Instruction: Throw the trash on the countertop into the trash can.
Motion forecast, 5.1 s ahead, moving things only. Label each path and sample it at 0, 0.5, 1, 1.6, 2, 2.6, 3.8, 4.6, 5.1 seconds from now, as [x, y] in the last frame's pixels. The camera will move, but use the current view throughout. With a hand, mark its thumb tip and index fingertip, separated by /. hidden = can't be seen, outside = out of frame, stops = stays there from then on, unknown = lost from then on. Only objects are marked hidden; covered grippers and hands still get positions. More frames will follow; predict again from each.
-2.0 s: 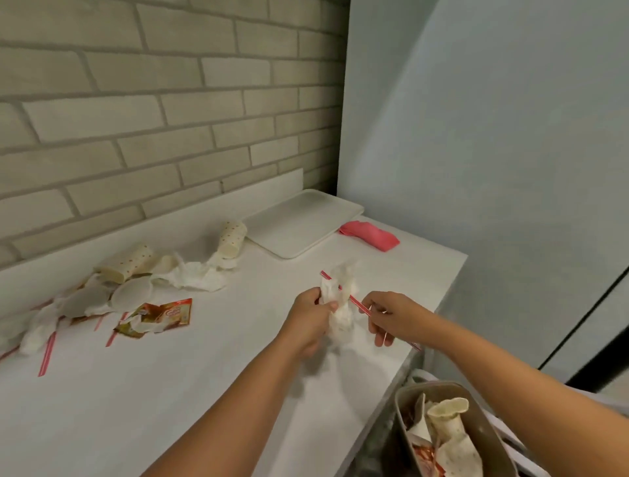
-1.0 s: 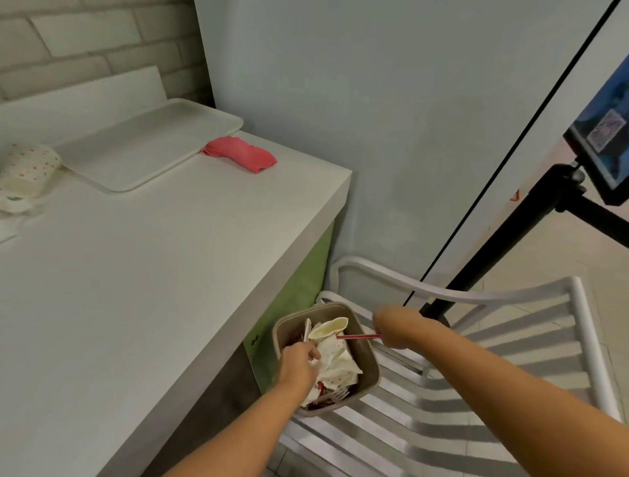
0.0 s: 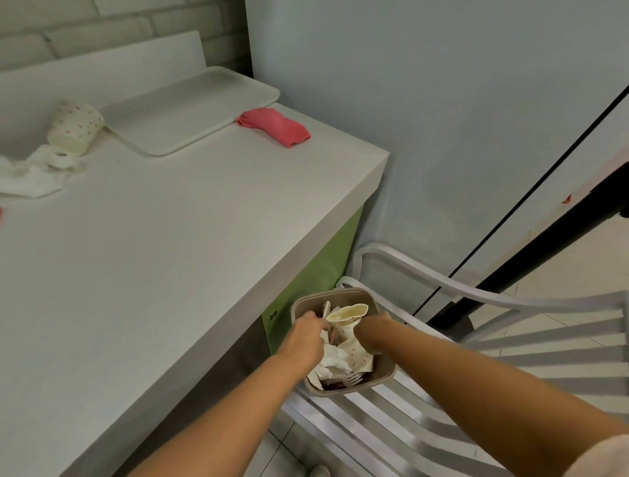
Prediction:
left hand: [321, 331]/[330, 317] [298, 247]/[300, 250] [35, 238]/[31, 230] outside outside outside unknown
right hand: [370, 340]/[367, 335] [325, 288]/[344, 289] [132, 250]/[154, 248] outside outside outside outside outside outside

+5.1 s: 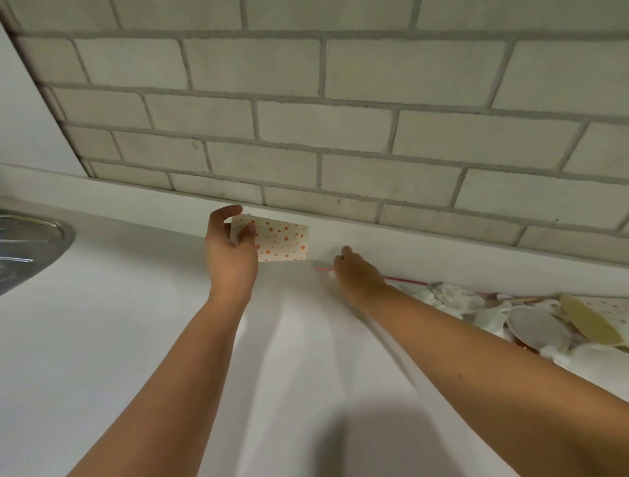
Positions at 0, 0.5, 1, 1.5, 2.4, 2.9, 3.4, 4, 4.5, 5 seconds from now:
polka-dot paper cup: [276, 241] [306, 242] [319, 245] [342, 244] outside hidden hidden hidden hidden hidden
polka-dot paper cup: [242, 228] [269, 228] [281, 226] [302, 223] [576, 293] hidden hidden hidden hidden hidden
red straws with small tissue: [326, 269] [375, 283] [367, 272] [443, 317] outside hidden hidden hidden hidden hidden
left hand: [246, 225]/[241, 203] [277, 226]/[271, 203] [289, 225]/[287, 202] [310, 222]/[306, 198] [585, 295]/[590, 256] unknown
right hand: [339, 267]/[342, 262] [388, 281]/[388, 279] [379, 281]/[382, 277] [443, 301]/[437, 301] outside unknown

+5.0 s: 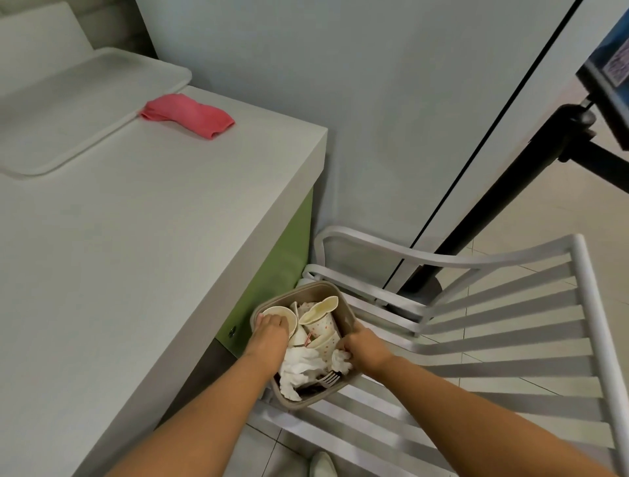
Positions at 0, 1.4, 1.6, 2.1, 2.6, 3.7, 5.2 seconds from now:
red straws with small tissue: [341, 360] [303, 421] hidden hidden hidden hidden hidden
left hand: [275, 339]/[284, 312] [86, 246]/[74, 227] outside outside outside outside unknown
right hand: [344, 352]/[339, 349] [138, 279]/[161, 272] [6, 314]/[18, 287] outside outside outside outside

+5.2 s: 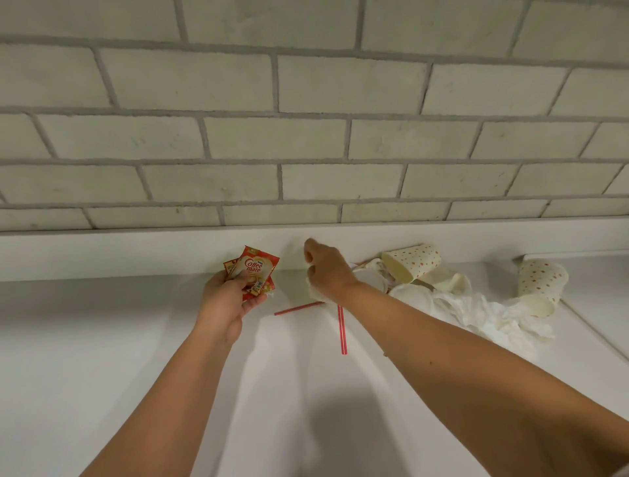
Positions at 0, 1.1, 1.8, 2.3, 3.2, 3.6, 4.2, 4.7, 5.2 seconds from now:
red and orange sachets: [252, 271] [268, 274] [403, 314] outside outside outside stops
red straws with crumpled tissue: [329, 300] [304, 311] [473, 386] outside hidden hidden hidden outside outside
left hand: [249, 274]/[249, 264] [264, 277]/[263, 266] [397, 314]/[392, 299] outside outside unknown
right hand: [319, 265]/[306, 261] [335, 315]/[331, 315] [456, 363]/[458, 376] outside unknown

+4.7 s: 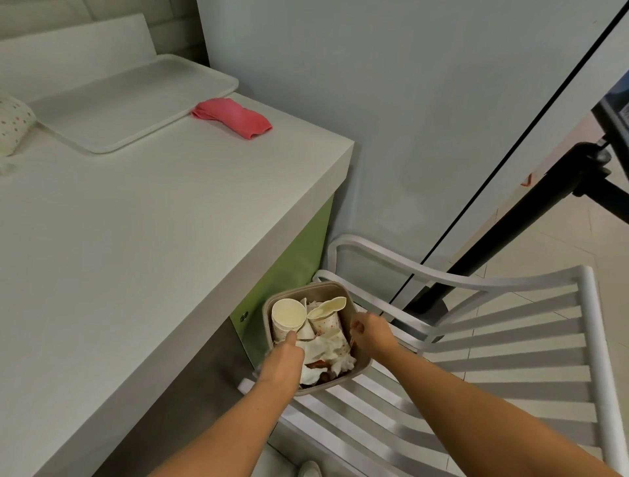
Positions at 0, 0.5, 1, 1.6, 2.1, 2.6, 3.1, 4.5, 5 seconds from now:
left hand: [285, 364]/[291, 355] [294, 337]/[307, 323] [172, 215]/[184, 212] outside outside outside outside outside outside
right hand: [356, 326]/[354, 330] [342, 310]/[337, 313] [213, 239]/[230, 242] outside outside outside outside outside outside

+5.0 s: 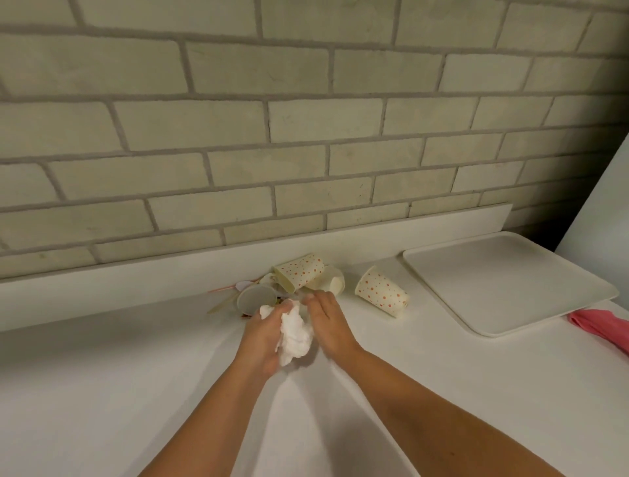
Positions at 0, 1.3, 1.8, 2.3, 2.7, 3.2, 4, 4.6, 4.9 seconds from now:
large white tissue wad: [292, 332] [314, 324] [485, 420] outside outside outside outside outside outside
round white plastic lid: hidden [364, 319] [591, 471] outside outside outside stops
left hand: [290, 303]/[291, 308] [310, 295]/[310, 307] [494, 362]/[482, 377] outside outside outside outside outside outside
right hand: [310, 296]/[301, 301] [369, 303]/[375, 315] [599, 452]/[620, 467] outside outside outside outside outside outside

